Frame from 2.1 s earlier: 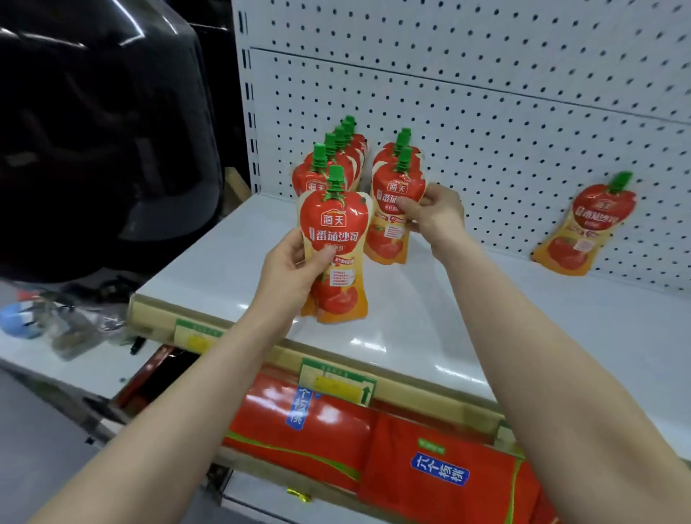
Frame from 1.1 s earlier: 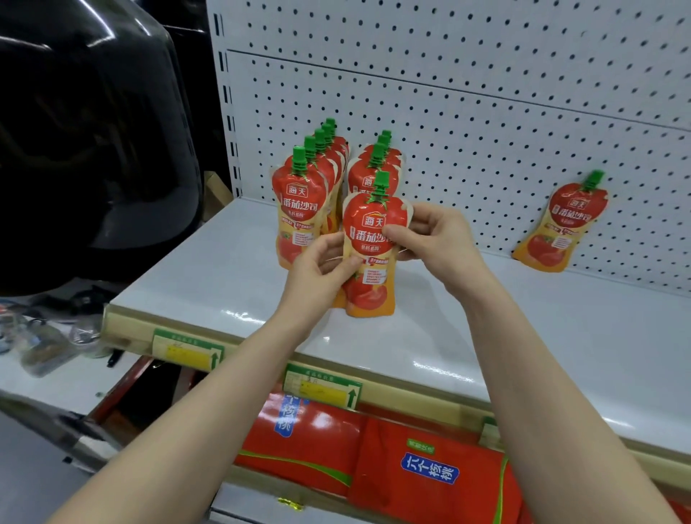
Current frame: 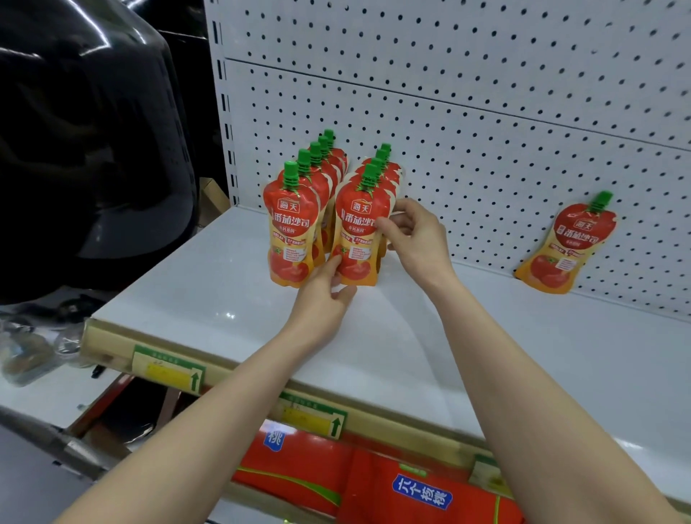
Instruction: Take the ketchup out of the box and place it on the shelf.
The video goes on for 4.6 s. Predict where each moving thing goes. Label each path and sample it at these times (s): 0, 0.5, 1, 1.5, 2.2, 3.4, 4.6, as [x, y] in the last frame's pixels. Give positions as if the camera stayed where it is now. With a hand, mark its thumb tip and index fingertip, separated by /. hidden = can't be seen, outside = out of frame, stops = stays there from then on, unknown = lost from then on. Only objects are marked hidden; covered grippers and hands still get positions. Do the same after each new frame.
red ketchup pouch with green cap: [360, 229] [356, 211] stops
red ketchup pouch with green cap: hidden hidden hidden outside outside outside [358, 250]
red ketchup pouch with green cap: hidden hidden outside outside outside outside [246, 286]
left hand: [354, 281]/[344, 250] [448, 428]/[469, 412] outside outside outside outside [245, 277]/[246, 266]
right hand: [378, 218]/[380, 211] [575, 482]/[568, 458] outside outside outside outside [356, 249]/[360, 239]

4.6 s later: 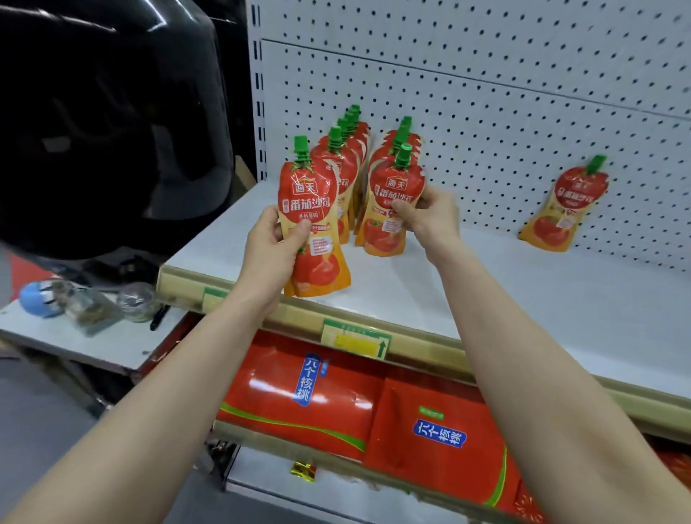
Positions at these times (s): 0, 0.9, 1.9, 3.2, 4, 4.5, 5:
red ketchup pouch with green cap: [391, 205] [386, 188] stops
red ketchup pouch with green cap: [311, 225] [410, 247] [447, 177] [442, 179] stops
left hand: [307, 220]/[304, 213] [407, 243]/[403, 228] [438, 219]/[425, 193] [554, 327]/[574, 310] outside outside outside
right hand: [390, 203]/[394, 195] [435, 211]/[437, 218] [467, 158]/[461, 164] [648, 356]/[648, 336] outside outside outside

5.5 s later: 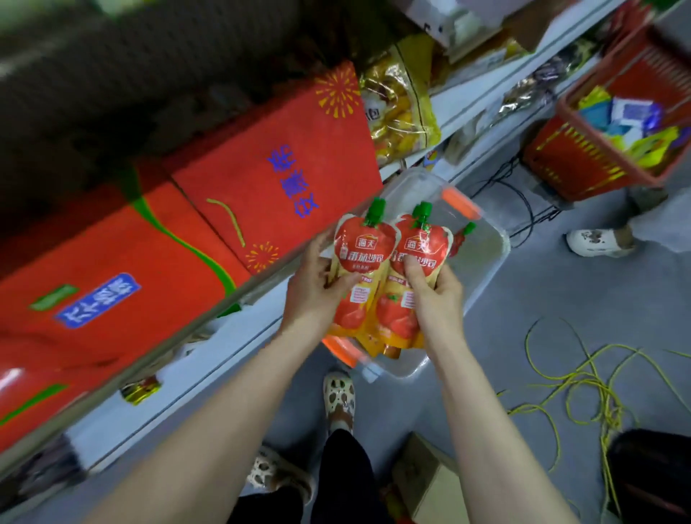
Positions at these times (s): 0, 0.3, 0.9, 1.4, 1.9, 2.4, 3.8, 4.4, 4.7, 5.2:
red ketchup pouch with green cap: [409, 279] [249, 347] hidden hidden hidden hidden hidden hidden hidden hidden
red ketchup pouch with green cap: [357, 272] [145, 372] hidden hidden hidden hidden hidden hidden hidden hidden
left hand: [361, 274]/[345, 235] [174, 352]/[144, 317] unknown
right hand: [405, 255]/[404, 256] [269, 288]/[269, 273] unknown

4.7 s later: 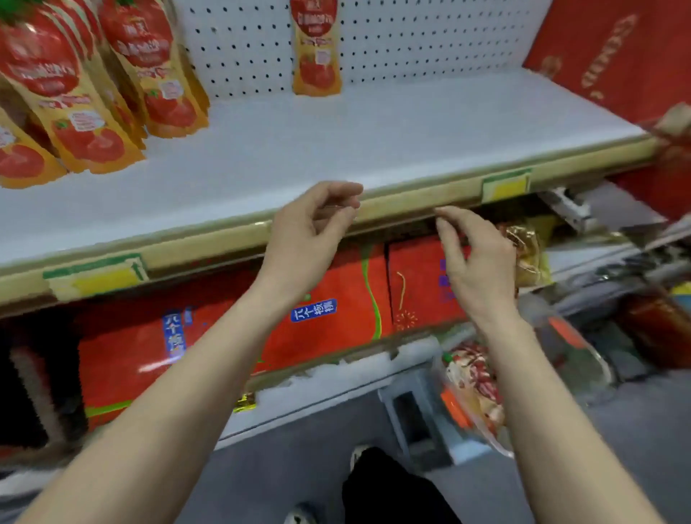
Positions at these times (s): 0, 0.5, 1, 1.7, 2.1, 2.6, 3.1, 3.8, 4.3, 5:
red ketchup pouch with green cap: hidden [575, 372] [548, 379] [565, 365] [531, 347] [372, 278] [164, 67] [137, 63] outside outside
red ketchup pouch with green cap: hidden [551, 349] [523, 355] [518, 343] [470, 344] [283, 312] [13, 170] [31, 106] [96, 97] [129, 68]
left hand: [349, 216]/[362, 195] [521, 354]/[518, 337] [523, 358]/[514, 342] [517, 341]/[511, 332] [470, 338]/[459, 331] [287, 295]/[280, 278] [29, 158]/[14, 143] [42, 108]/[26, 92] [110, 102]/[98, 82] [157, 148]/[139, 124]
right hand: [447, 225]/[440, 213] [569, 392]/[577, 384] [546, 375]/[540, 380] [561, 350]/[555, 356] [530, 327]/[523, 327] [377, 238]/[367, 233] [174, 40]/[171, 41] [149, 48]/[152, 44] [113, 46]/[126, 66] [150, 28]/[149, 38]

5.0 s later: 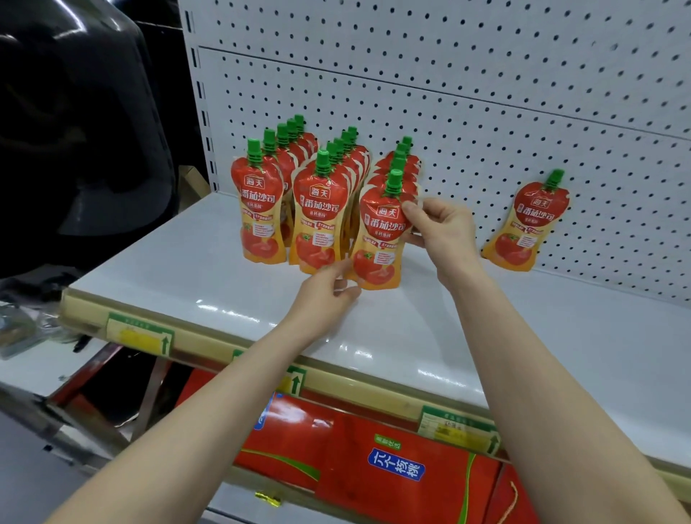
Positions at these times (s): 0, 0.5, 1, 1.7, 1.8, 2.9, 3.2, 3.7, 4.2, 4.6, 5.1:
red ketchup pouch with green cap: hidden hidden hidden hidden hidden outside outside outside outside outside [553, 353]
red ketchup pouch with green cap: hidden hidden hidden outside outside outside outside outside outside outside [407, 371]
left hand: [358, 282]/[353, 254] [362, 284]/[353, 254] [399, 364]/[417, 344] outside outside outside outside outside outside outside [401, 354]/[403, 329]
right hand: [405, 202]/[398, 205] [401, 202]/[397, 200] [523, 387]/[508, 367] outside outside outside outside outside outside outside [545, 365]/[553, 342]

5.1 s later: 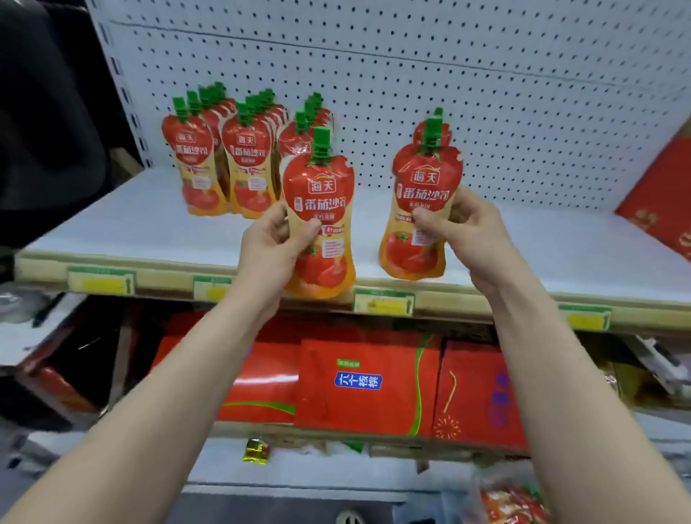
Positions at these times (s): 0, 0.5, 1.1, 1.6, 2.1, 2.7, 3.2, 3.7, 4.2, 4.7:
red ketchup pouch with green cap: [421, 208] [373, 159] [357, 151] [364, 121] [364, 121] hidden hidden hidden hidden hidden
red ketchup pouch with green cap: [318, 224] [326, 188] [343, 183] [372, 182] [372, 156] [361, 147] [361, 143] hidden hidden hidden
left hand: [318, 225]/[317, 207] [324, 192]/[319, 176] [337, 188]/[330, 175] [367, 187]/[363, 175] [372, 194]/[356, 173] [367, 194]/[347, 171] [388, 194]/[392, 179] [521, 399]/[541, 388] outside/[536, 522] outside
right hand: [415, 215]/[419, 200] [374, 157]/[376, 153] [361, 154]/[368, 141] [377, 160]/[377, 154] [379, 135]/[378, 134] [370, 132]/[365, 127] [430, 192]/[426, 185] [615, 493]/[608, 481] outside [549, 521]/[553, 519]

